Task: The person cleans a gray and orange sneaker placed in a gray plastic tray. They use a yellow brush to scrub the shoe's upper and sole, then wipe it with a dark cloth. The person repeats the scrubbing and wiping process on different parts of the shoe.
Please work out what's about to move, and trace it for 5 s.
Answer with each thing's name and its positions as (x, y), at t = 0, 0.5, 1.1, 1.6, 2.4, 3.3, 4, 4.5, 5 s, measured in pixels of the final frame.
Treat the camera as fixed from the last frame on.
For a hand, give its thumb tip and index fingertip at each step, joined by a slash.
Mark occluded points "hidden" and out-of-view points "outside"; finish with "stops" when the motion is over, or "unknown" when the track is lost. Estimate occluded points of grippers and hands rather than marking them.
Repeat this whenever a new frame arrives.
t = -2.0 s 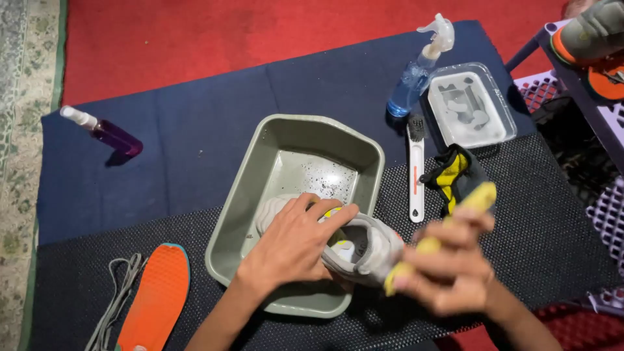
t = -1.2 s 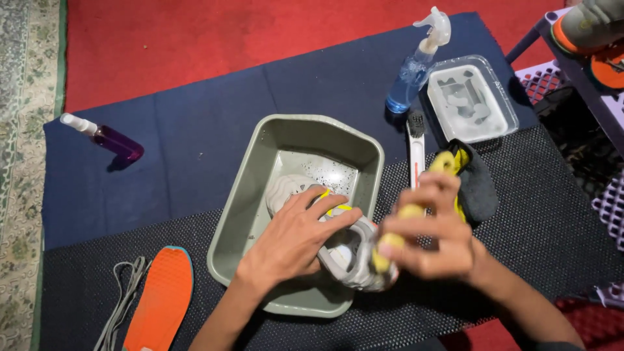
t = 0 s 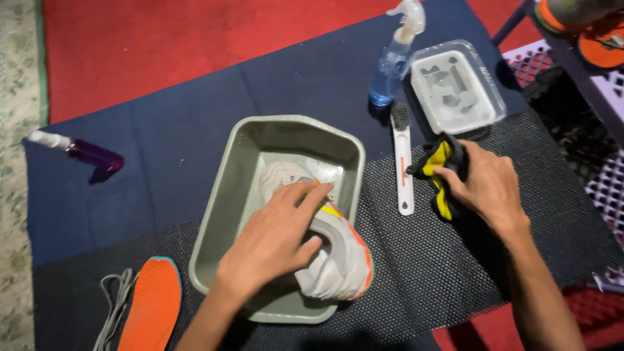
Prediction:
gray and orange sneaker: (320, 234) (316, 245) (303, 241) (311, 239) (303, 237) (302, 237) (303, 238) (301, 238) (305, 234)
yellow brush: (504, 186) (498, 204) stops
dark gray and yellow cloth: (442, 176) (355, 216) (337, 273) (339, 217) (346, 266) (327, 291) (319, 266) (331, 281) (349, 285)
left hand: (315, 241)/(328, 182) (301, 243)/(311, 191) (293, 242)/(293, 191) (297, 241)/(299, 190) (293, 236)/(296, 191) (294, 239)/(300, 193) (301, 239)/(302, 190) (297, 241)/(303, 188) (303, 239)/(308, 186)
right hand: (438, 171)/(460, 143) (363, 213)/(354, 176) (366, 295)/(340, 269) (366, 207)/(356, 188) (374, 278)/(358, 262) (382, 303)/(366, 287) (352, 288)/(343, 260) (367, 320)/(341, 295) (343, 335)/(336, 336)

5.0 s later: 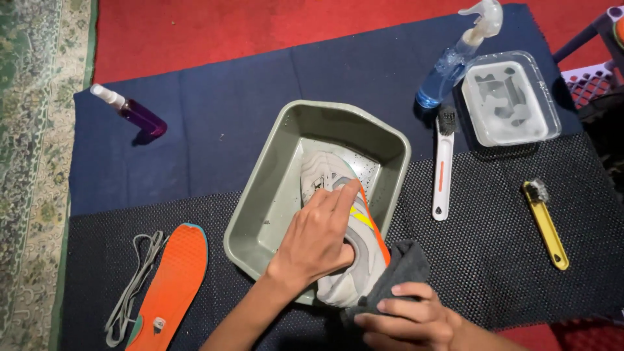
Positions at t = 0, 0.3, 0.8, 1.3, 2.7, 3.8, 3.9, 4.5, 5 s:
gray and orange sneaker: (346, 228) (349, 232) (353, 241) (344, 238) stops
dark gray and yellow cloth: (395, 285) (407, 293) (476, 243) (439, 279) (447, 282) (454, 269) (457, 256) (459, 253) (470, 247)
left hand: (342, 233)/(355, 180) (342, 228)/(361, 179) (349, 212)/(346, 187) (348, 200)/(347, 185) (363, 211)/(382, 184) (366, 214)/(395, 184) (366, 215)/(396, 184) (367, 211)/(395, 178) (368, 208)/(393, 177)
right hand: (371, 334)/(365, 333) (467, 349)/(415, 333) (451, 251)/(467, 226) (409, 316)/(397, 299) (413, 312)/(412, 306) (412, 297)/(404, 296) (422, 277)/(413, 278) (448, 289)/(431, 247) (424, 267)/(423, 251)

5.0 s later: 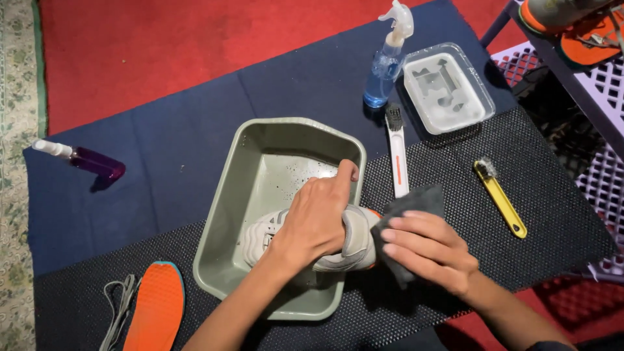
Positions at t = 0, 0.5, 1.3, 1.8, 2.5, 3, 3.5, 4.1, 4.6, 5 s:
gray and orange sneaker: (316, 242) (317, 241) (325, 233) stops
yellow brush: (501, 198) (501, 198) (501, 198) (502, 184) (385, 197) (391, 173) (366, 215) (380, 190) (377, 215) (383, 199)
dark gray and yellow cloth: (409, 232) (393, 253) (393, 268) stops
left hand: (331, 212)/(349, 179) (331, 209)/(349, 179) (332, 205)/(354, 192) (344, 190)/(350, 177) (344, 194)/(351, 179) (343, 193)/(353, 178) (333, 195)/(352, 177) (336, 194)/(351, 179) (333, 196)/(349, 179) (328, 197)/(349, 181)
right hand: (389, 259)/(385, 244) (365, 279)/(359, 282) (455, 211)/(482, 168) (516, 192)/(511, 185) (379, 192)/(393, 197) (395, 153)/(415, 172) (374, 188)/(396, 217) (392, 164)/(407, 192) (379, 186)/(400, 210) (375, 176)/(408, 187)

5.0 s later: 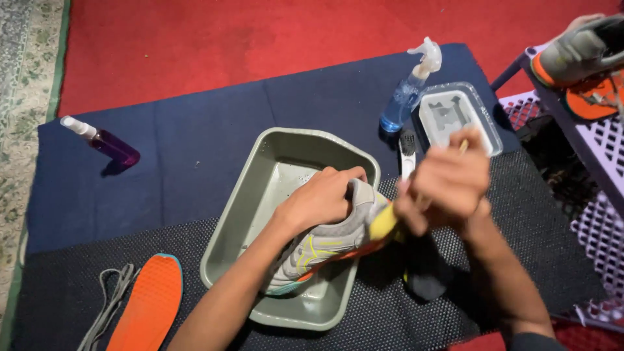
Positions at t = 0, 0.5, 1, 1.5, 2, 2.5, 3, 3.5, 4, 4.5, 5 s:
yellow brush: (419, 191) (421, 188) (403, 219) (429, 183) (419, 195) (410, 206) (428, 173) (416, 193) (407, 214) (419, 199) (422, 186)
right hand: (396, 182)/(424, 197) (395, 183)/(426, 195) (373, 218)/(388, 227) (402, 174)/(434, 192) (396, 187)/(427, 201) (392, 198)/(412, 219) (417, 166)/(429, 179) (400, 188)/(419, 202) (385, 208)/(404, 224) (408, 185)/(421, 217) (406, 178)/(421, 199)

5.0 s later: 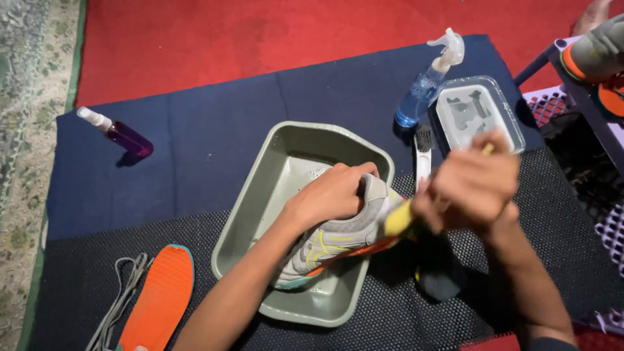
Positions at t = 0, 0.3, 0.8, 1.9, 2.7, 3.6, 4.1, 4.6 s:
yellow brush: (439, 190) (446, 180) (428, 215) (441, 195) (442, 177) (426, 196) (439, 184) (427, 206)
right hand: (422, 181)/(437, 203) (433, 165)/(451, 189) (406, 204)/(421, 229) (429, 180)/(442, 207) (429, 162)/(448, 185) (414, 187)/(426, 204) (427, 169)/(445, 192) (407, 197)/(423, 211)

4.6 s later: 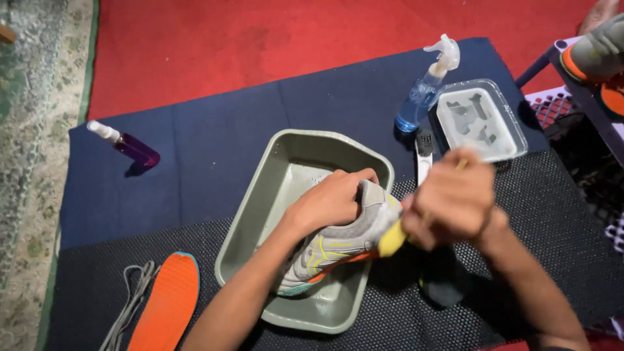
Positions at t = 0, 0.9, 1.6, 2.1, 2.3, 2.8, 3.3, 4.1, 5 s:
gray and orange sneaker: (339, 243) (341, 245) (361, 258) (361, 257) (360, 259) (358, 259) (362, 259) (366, 260) (359, 257)
yellow brush: (424, 207) (433, 177) (437, 237) (439, 231) (440, 240) (430, 246) (437, 239) (431, 206) (425, 242)
left hand: (352, 205)/(371, 195) (351, 206)/(374, 196) (373, 236)/(401, 223) (372, 233)/(397, 219) (375, 233)/(395, 219) (378, 228)/(378, 222) (384, 230)/(383, 225) (376, 224)/(373, 222) (379, 227)/(389, 217)
right hand: (403, 197)/(420, 212) (417, 165)/(442, 185) (428, 225)/(452, 241) (426, 222)/(448, 234) (422, 240)/(449, 250) (411, 239)/(439, 247) (421, 228)/(445, 239) (418, 193)/(432, 206) (399, 249)/(431, 251)

